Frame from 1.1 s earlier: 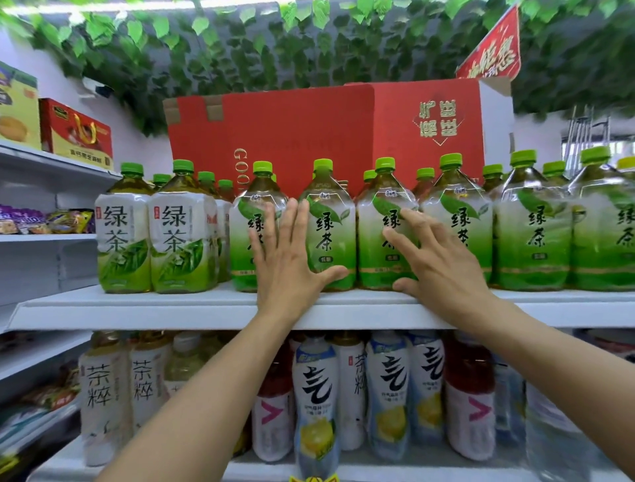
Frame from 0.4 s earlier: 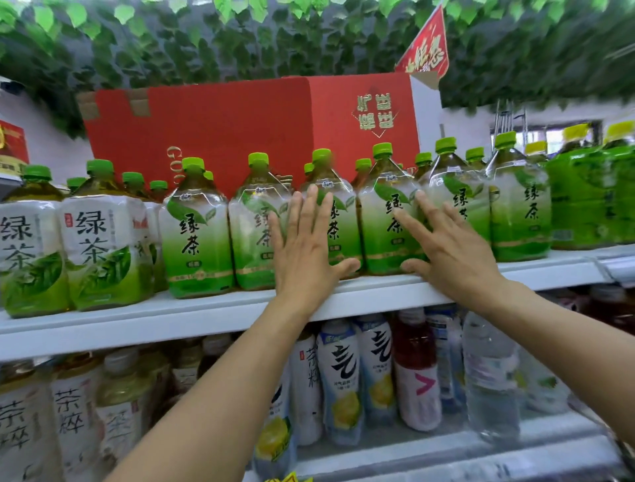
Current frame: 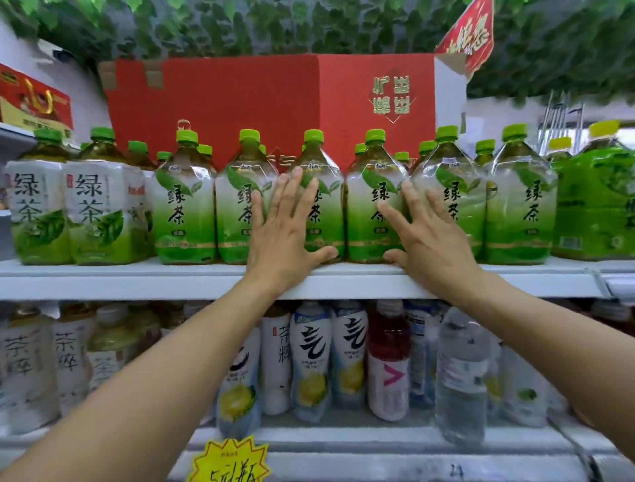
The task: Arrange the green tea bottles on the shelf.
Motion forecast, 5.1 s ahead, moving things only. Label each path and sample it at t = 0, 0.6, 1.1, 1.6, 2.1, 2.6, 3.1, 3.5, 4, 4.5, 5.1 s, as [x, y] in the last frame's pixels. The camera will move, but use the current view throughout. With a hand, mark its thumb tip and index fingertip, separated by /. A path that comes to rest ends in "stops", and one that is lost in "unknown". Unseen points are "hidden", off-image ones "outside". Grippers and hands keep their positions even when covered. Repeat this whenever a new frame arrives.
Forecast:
green tea bottle with green cap: [520, 201] [520, 201] [520, 201] [520, 201] [516, 200] [514, 202] [512, 200] [505, 201] [506, 201] [511, 202] [517, 201]
left hand: [336, 244]/[310, 172] [405, 241]/[372, 168] [404, 244]/[372, 170] [405, 244]/[373, 171] [461, 245]/[441, 170] [449, 248]/[443, 170] [445, 247]/[437, 176] [443, 243]/[436, 174] [440, 245]/[430, 171] [442, 245]/[428, 172] [403, 252]/[381, 196]
right hand: [385, 246]/[381, 191] [451, 263]/[452, 201] [445, 261]/[445, 198] [444, 252]/[441, 192] [500, 248]/[517, 183] [496, 247]/[507, 185] [507, 209]/[544, 174] [495, 213]/[514, 195] [552, 172]/[497, 194] [554, 167]/[514, 190] [482, 218]/[539, 179]

